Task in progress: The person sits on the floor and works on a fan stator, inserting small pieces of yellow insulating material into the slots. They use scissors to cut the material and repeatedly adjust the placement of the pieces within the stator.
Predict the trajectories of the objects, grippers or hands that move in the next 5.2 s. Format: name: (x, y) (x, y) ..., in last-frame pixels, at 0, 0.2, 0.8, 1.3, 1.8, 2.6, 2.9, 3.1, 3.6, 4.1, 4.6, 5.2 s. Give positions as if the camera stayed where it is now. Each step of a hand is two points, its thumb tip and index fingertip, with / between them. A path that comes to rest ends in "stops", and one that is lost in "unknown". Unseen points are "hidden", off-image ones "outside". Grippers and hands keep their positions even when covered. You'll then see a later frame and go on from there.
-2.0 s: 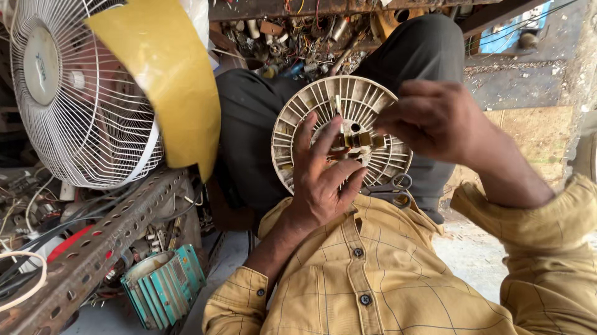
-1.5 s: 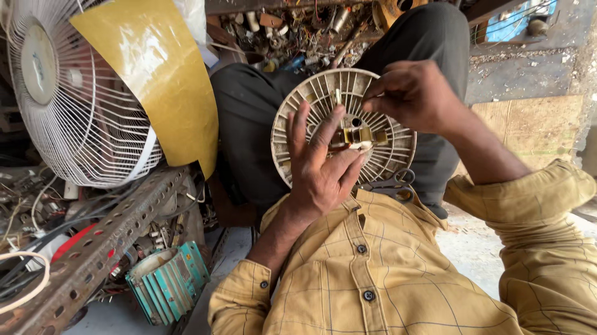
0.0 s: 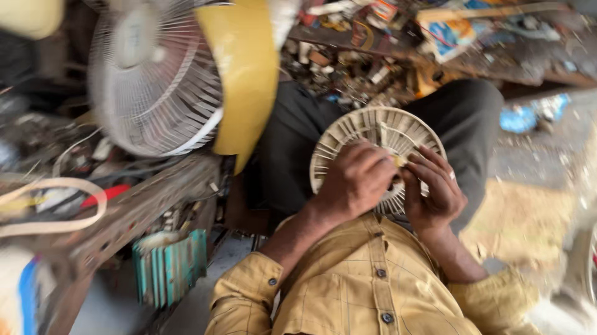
fan stator with copper windings and yellow inserts: (396, 165) (399, 158) (380, 171) (380, 171) (380, 171) (380, 171) (380, 171) (380, 171) (380, 171) (394, 170) (395, 171) (387, 172)
large yellow insulation sheet: (246, 74) (246, 74) (235, 30) (251, 50) (250, 174) (245, 188) (243, 148) (236, 158) (254, 162) stops
left hand: (393, 173)/(393, 163) (390, 169)/(394, 154) (263, 80)/(224, 61) (230, 59)/(227, 26) (227, 174)/(231, 154) (219, 175)/(217, 168) (253, 171)/(249, 162) (250, 186)/(248, 181) (320, 182)/(314, 176) (390, 186)/(389, 173) (389, 179)/(394, 165) (408, 147)/(392, 142)
right hand: (407, 166)/(411, 162) (400, 171)/(410, 158) (453, 152)/(486, 128) (440, 149)/(461, 128) (440, 150)/(460, 131) (440, 150)/(460, 135) (441, 152)/(460, 137) (442, 153)/(461, 138) (451, 162)/(464, 146) (413, 176)/(394, 150) (404, 172)/(373, 151) (437, 138)/(440, 135)

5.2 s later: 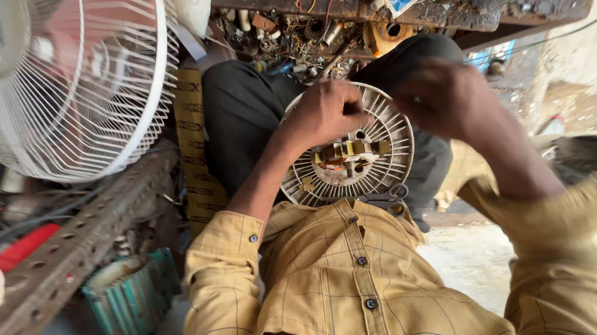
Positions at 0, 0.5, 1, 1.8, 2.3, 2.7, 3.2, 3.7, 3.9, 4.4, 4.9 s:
fan stator with copper windings and yellow inserts: (351, 151) (351, 151) (351, 151) (351, 151) (346, 149) (344, 148) (341, 146) (367, 146) (361, 149) (353, 149) (348, 150)
left hand: (370, 117)/(353, 114) (360, 185)/(366, 176) (367, 114)/(358, 108) (345, 119)/(335, 118) (337, 171)/(322, 139) unknown
right hand: (398, 104)/(401, 101) (372, 136)/(383, 132) (390, 167)/(389, 176) (384, 205)/(384, 198) (341, 195)/(345, 187) (308, 147)/(318, 137) (330, 116)/(328, 102) (347, 112)/(336, 98) (339, 109)/(349, 99) (383, 90)/(393, 84) (401, 164)/(394, 160)

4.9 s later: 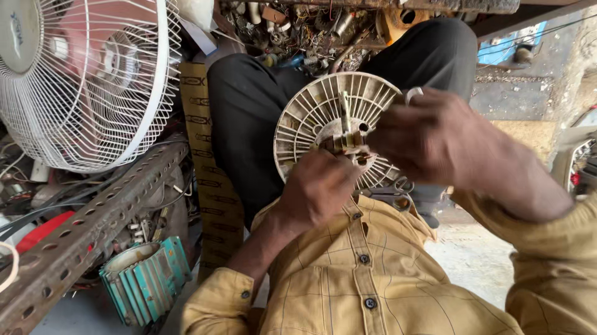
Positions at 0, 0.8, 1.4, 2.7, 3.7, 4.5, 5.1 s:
fan stator with copper windings and yellow inserts: (347, 143) (362, 145) (351, 151) (354, 146) stops
left hand: (362, 172)/(360, 168) (364, 132)/(362, 130) (360, 173)/(355, 168) (374, 107)/(370, 105) (375, 113)/(366, 106) (350, 115)/(346, 110) (358, 165)/(349, 117)
right hand: (402, 157)/(395, 153) (398, 182)/(401, 183) (386, 135)/(360, 132) (414, 114)/(408, 102) (389, 181)/(386, 174) (387, 82)/(384, 79) (392, 93)/(395, 69)

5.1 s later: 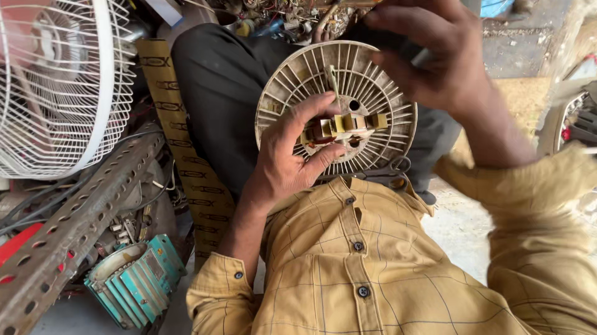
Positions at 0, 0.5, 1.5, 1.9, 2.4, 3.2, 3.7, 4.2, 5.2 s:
fan stator with copper windings and yellow inserts: (343, 128) (338, 150) (338, 122) (340, 125) (327, 131) (349, 124) hidden hidden (328, 151)
left hand: (344, 147)/(331, 96) (339, 163)/(320, 111) (338, 137)/(309, 89) (308, 136)/(276, 92) (310, 128)/(299, 105) (351, 158)/(346, 157) (390, 113)/(398, 84) (408, 82)/(440, 77) (326, 173)/(289, 105)
right hand: (377, 61)/(380, 33) (360, 152)/(362, 131) (362, 132)/(358, 107) (341, 101)/(315, 106) (356, 164)/(353, 160) (414, 173)/(388, 153) (470, 74)/(473, 62) (455, 38)/(464, 33) (356, 161)/(349, 134)

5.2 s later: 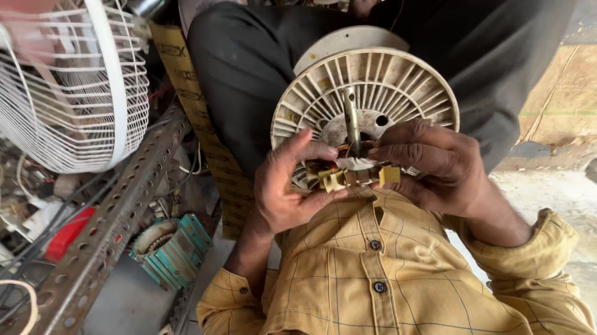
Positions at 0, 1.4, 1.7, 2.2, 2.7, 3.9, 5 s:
fan stator with copper windings and yellow inserts: (353, 175) (362, 138) (365, 132) (375, 140) hidden (360, 143) (371, 190)
thin copper wire strand: hidden hidden (224, 129) hidden hidden (412, 15) (263, 78)
left hand: (348, 197)/(311, 126) outside (326, 219)/(303, 247) (361, 170)/(355, 152) (402, 147)/(397, 136) (351, 30)/(374, 9) (360, 202)/(347, 194)
right hand: (385, 182)/(380, 152) (391, 151)/(388, 122) (389, 145)/(388, 116) (388, 153)/(386, 123) (389, 150)/(385, 122) (380, 162)/(378, 122) (393, 214)/(390, 193)

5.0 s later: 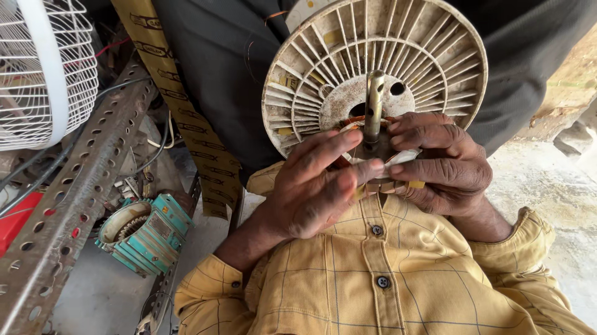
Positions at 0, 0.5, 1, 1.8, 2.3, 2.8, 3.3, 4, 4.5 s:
fan stator with copper windings and yellow inserts: (378, 167) (382, 159) (382, 135) (383, 102) (382, 95) (401, 115) (398, 104) (391, 104) (405, 101)
left hand: (362, 180)/(359, 176) (373, 174)/(365, 123) (381, 154)/(364, 85) (354, 131)/(342, 121) (360, 116)/(347, 118) (375, 131)/(368, 109) (383, 122)/(375, 105) (381, 121)/(373, 101) (390, 125)/(393, 116)
right hand: (400, 194)/(397, 170) (389, 177)/(394, 136) (389, 147)/(399, 109) (374, 124)/(379, 80) (374, 119)/(378, 80) (434, 127)/(442, 84) (408, 114)/(423, 104) (387, 113)/(402, 71) (393, 111)/(413, 52)

